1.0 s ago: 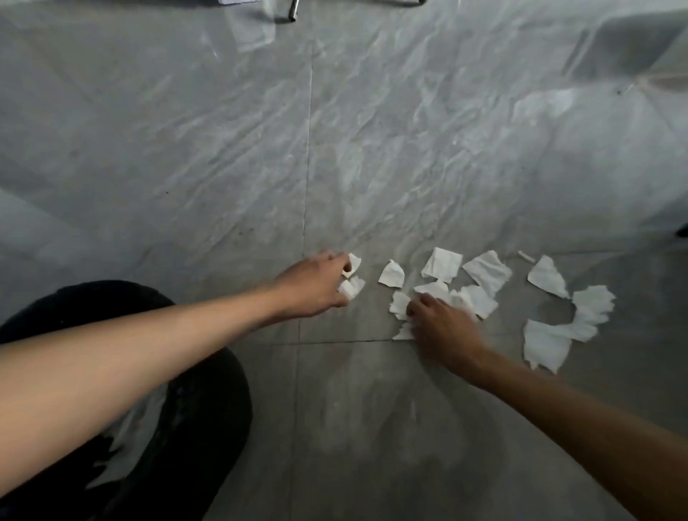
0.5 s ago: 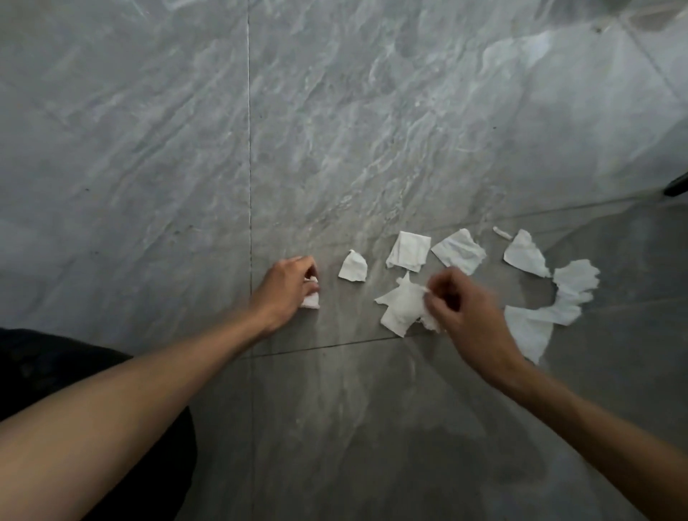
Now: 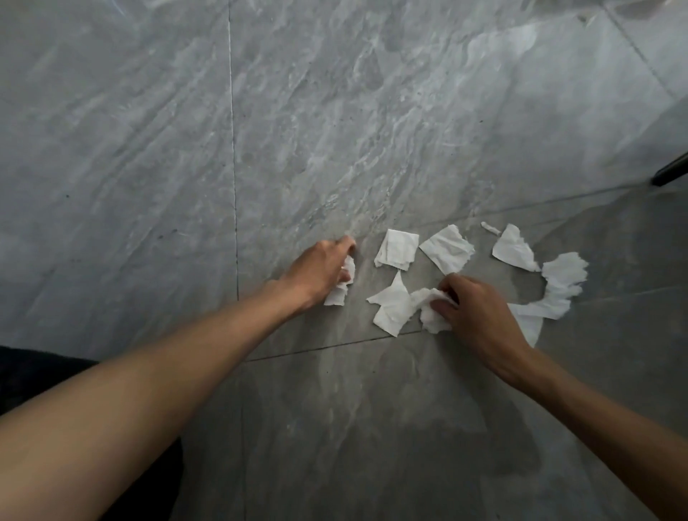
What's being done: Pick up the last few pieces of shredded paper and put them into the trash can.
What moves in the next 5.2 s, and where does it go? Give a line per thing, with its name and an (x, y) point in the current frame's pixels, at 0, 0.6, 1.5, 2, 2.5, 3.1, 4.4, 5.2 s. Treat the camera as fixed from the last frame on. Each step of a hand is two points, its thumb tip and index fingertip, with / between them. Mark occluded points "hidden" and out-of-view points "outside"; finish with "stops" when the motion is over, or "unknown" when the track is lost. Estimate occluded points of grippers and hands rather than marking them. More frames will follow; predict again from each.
small white paper scrap: (337, 293) (343, 292) outside hidden hidden hidden hidden hidden
crumpled white paper scraps: (433, 308) (448, 307) outside outside hidden hidden hidden hidden
square folded white paper scrap: (398, 248) (398, 248) (398, 248) (398, 248) (398, 248) (398, 248) (419, 266) outside
diamond-shaped white paper scrap: (447, 249) (447, 249) (447, 249) (447, 249) (447, 249) (447, 249) (422, 264) outside
long torn white paper piece: (552, 301) (552, 301) (552, 301) (552, 301) (552, 301) (534, 292) (481, 268) (138, 316)
left hand: (348, 271)/(351, 251) (340, 265)/(338, 263) outside outside (68, 338)/(97, 302) (412, 278)/(411, 251) (410, 275)/(407, 274) outside
right hand: (434, 301)/(440, 301) (456, 299)/(463, 301) outside outside (223, 317)/(213, 311) (512, 340)/(517, 327) (497, 272)/(495, 269) (22, 370)/outside

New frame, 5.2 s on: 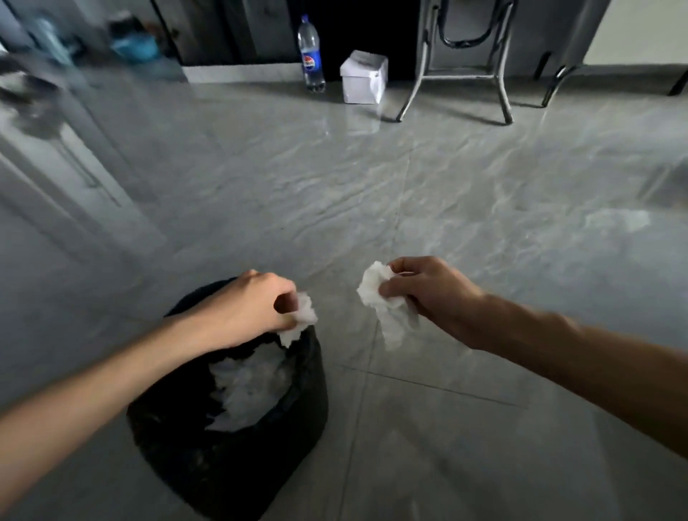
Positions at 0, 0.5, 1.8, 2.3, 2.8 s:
long torn white paper piece: (385, 301) (227, 354) hidden hidden hidden
tiny white paper strip: hidden hidden (583, 347) (471, 334) (293, 314)
left hand: (301, 321)/(286, 319) (207, 351)/(218, 344) (494, 347)/(492, 345) (469, 333)/(467, 333) (282, 275)/(286, 276)
right hand: (381, 296)/(375, 288) (241, 333)/(244, 325) (584, 350)/(590, 353) (516, 337)/(517, 339) (307, 317)/(302, 317)

